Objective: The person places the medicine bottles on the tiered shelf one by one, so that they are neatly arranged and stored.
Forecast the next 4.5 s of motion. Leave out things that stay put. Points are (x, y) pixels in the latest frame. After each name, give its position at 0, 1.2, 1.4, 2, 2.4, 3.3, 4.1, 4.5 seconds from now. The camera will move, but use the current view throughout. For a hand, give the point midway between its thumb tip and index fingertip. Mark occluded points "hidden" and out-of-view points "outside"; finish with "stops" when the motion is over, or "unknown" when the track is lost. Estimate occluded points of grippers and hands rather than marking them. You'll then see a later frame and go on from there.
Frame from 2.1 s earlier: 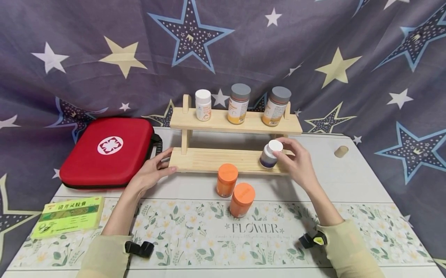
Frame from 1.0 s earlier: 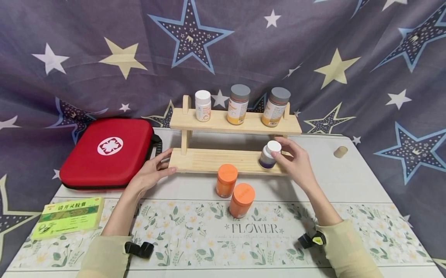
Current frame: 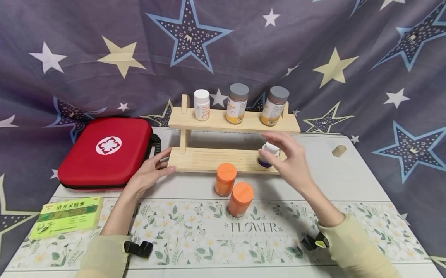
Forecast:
orange medicine bottle: (225, 179) (225, 179) (225, 179) (225, 179) (225, 178) (231, 154) (232, 150) (233, 149)
right hand: (257, 144) (226, 169) (225, 169) (223, 171) (223, 170) (228, 146) (229, 141) (230, 140)

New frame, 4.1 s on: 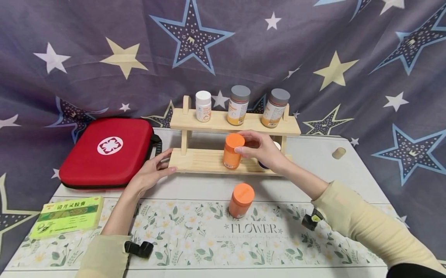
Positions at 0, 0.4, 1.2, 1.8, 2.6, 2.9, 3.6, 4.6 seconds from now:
orange medicine bottle: (241, 200) (241, 200) (241, 200) (241, 200) (241, 200) (241, 200) (240, 198) (209, 164)
right hand: (230, 142) (231, 141) (232, 140) (243, 143) (241, 185) (238, 194) (236, 192) (206, 157)

